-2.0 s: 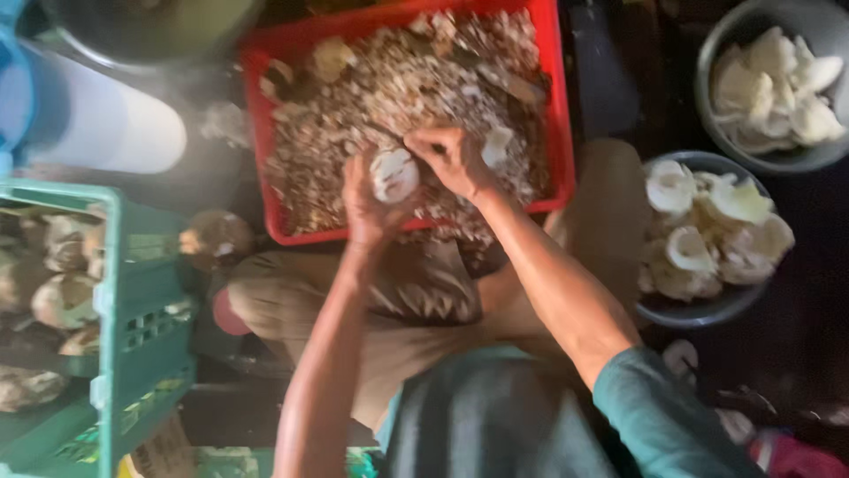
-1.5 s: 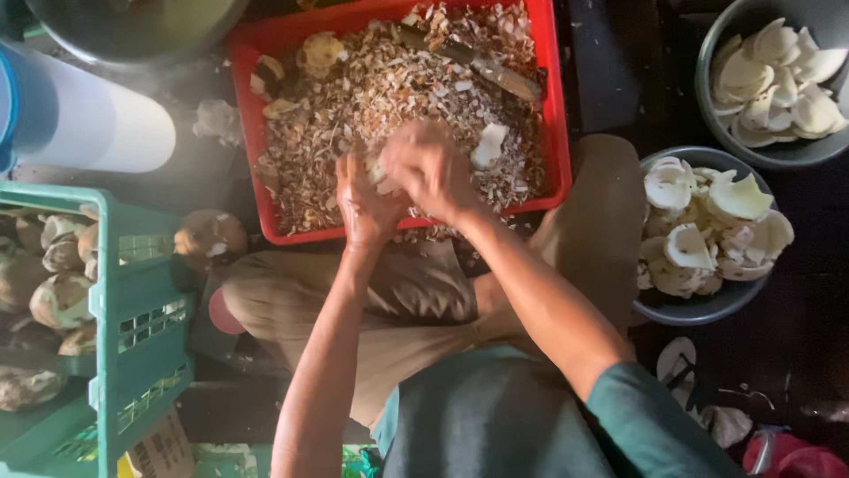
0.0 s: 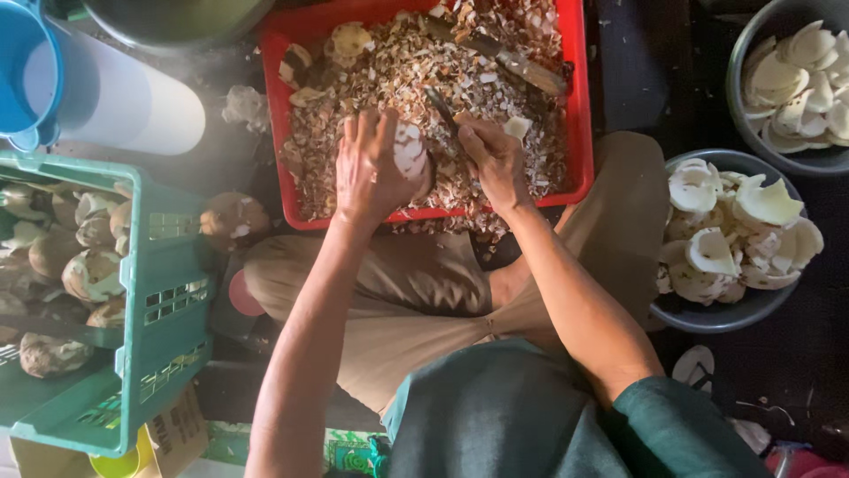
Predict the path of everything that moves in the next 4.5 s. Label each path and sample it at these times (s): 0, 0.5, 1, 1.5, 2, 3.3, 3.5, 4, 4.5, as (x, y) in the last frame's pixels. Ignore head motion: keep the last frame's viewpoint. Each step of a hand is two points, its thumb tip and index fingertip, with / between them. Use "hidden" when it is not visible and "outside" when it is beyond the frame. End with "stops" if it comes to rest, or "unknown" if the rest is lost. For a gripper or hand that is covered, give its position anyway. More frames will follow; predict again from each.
partly peeled coconut: (406, 157) (406, 159) (407, 167) (403, 174) (401, 167) (399, 166) (397, 168) (393, 166) (389, 157)
small metal peeling knife: (443, 110) (385, 115) (402, 125) (426, 121) hidden (391, 129) (396, 127) (376, 139) (351, 168)
left hand: (418, 160)/(387, 112) (429, 169)/(383, 130) (430, 179)/(382, 145) (432, 206)/(367, 133) (430, 179)/(379, 132) (437, 185)/(388, 127) (428, 174)/(386, 130) (430, 173)/(387, 135) (408, 175)/(371, 135)
right hand: (464, 133)/(455, 131) (401, 135)/(400, 136) (410, 142)/(410, 133) (440, 138)/(437, 140) (392, 141)/(391, 139) (413, 147)/(409, 137) (413, 146)/(407, 144) (389, 150)/(386, 141) (383, 171)/(378, 158)

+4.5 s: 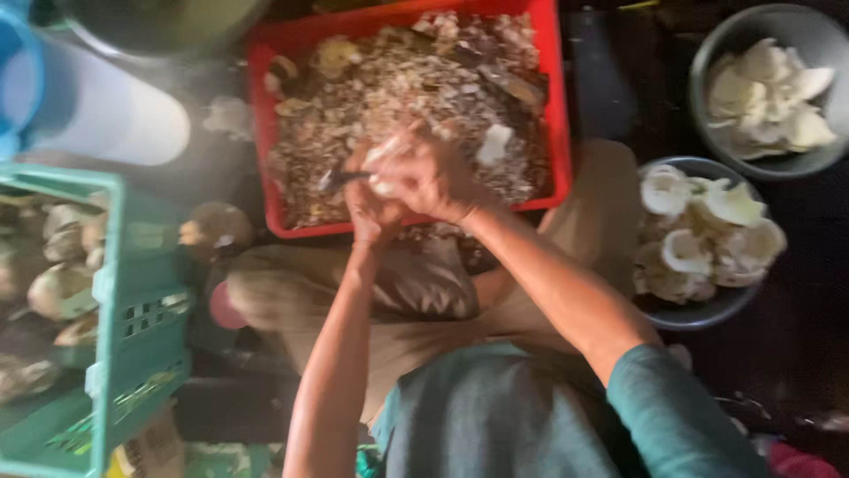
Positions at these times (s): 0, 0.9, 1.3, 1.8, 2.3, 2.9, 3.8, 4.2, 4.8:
partly peeled coconut: (385, 166) (392, 164) (384, 145) (384, 161) (398, 169) (395, 167) (399, 178) (404, 179) (394, 178)
small metal peeling knife: (348, 177) (351, 160) (353, 152) (372, 139) (425, 118) (435, 114) (448, 109) (443, 115) (374, 161)
left hand: (404, 183)/(366, 144) (423, 178)/(371, 142) (421, 173)/(391, 132) (420, 170)/(372, 145) (428, 171)/(361, 127) (424, 176)/(371, 147) (425, 185)/(388, 139) (416, 190)/(401, 136) (424, 188)/(389, 143)
right hand: (380, 179)/(374, 167) (398, 148)/(394, 142) (391, 159)/(389, 149) (407, 154)/(403, 144) (440, 141)/(433, 141) (407, 163)/(402, 162) (465, 135)/(457, 136) (461, 139)/(454, 143) (405, 160)/(405, 163)

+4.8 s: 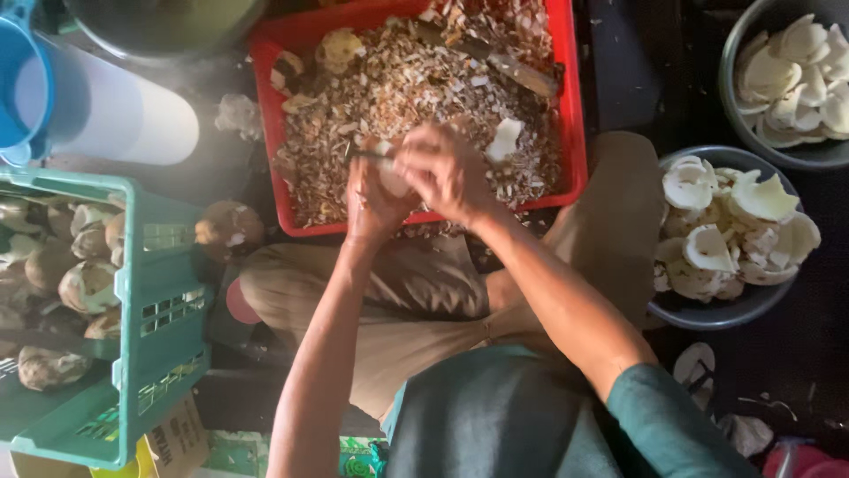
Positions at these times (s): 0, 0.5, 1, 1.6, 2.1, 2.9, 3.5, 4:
small metal peeling knife: (370, 157) (352, 159) (375, 136) (383, 125) (388, 117) (359, 131) (371, 157) (412, 121)
left hand: (424, 182)/(386, 137) (426, 174)/(394, 139) (423, 170)/(381, 140) (428, 184)/(370, 127) (419, 172)/(359, 136) (427, 175)/(375, 140) (419, 171)/(375, 150) (418, 199)/(388, 129)
right hand: (401, 155)/(402, 157) (396, 153)/(398, 155) (408, 154)/(405, 148) (415, 144)/(410, 138) (418, 140)/(411, 131) (376, 145)/(381, 148) (402, 163)/(399, 156) (429, 145)/(427, 149)

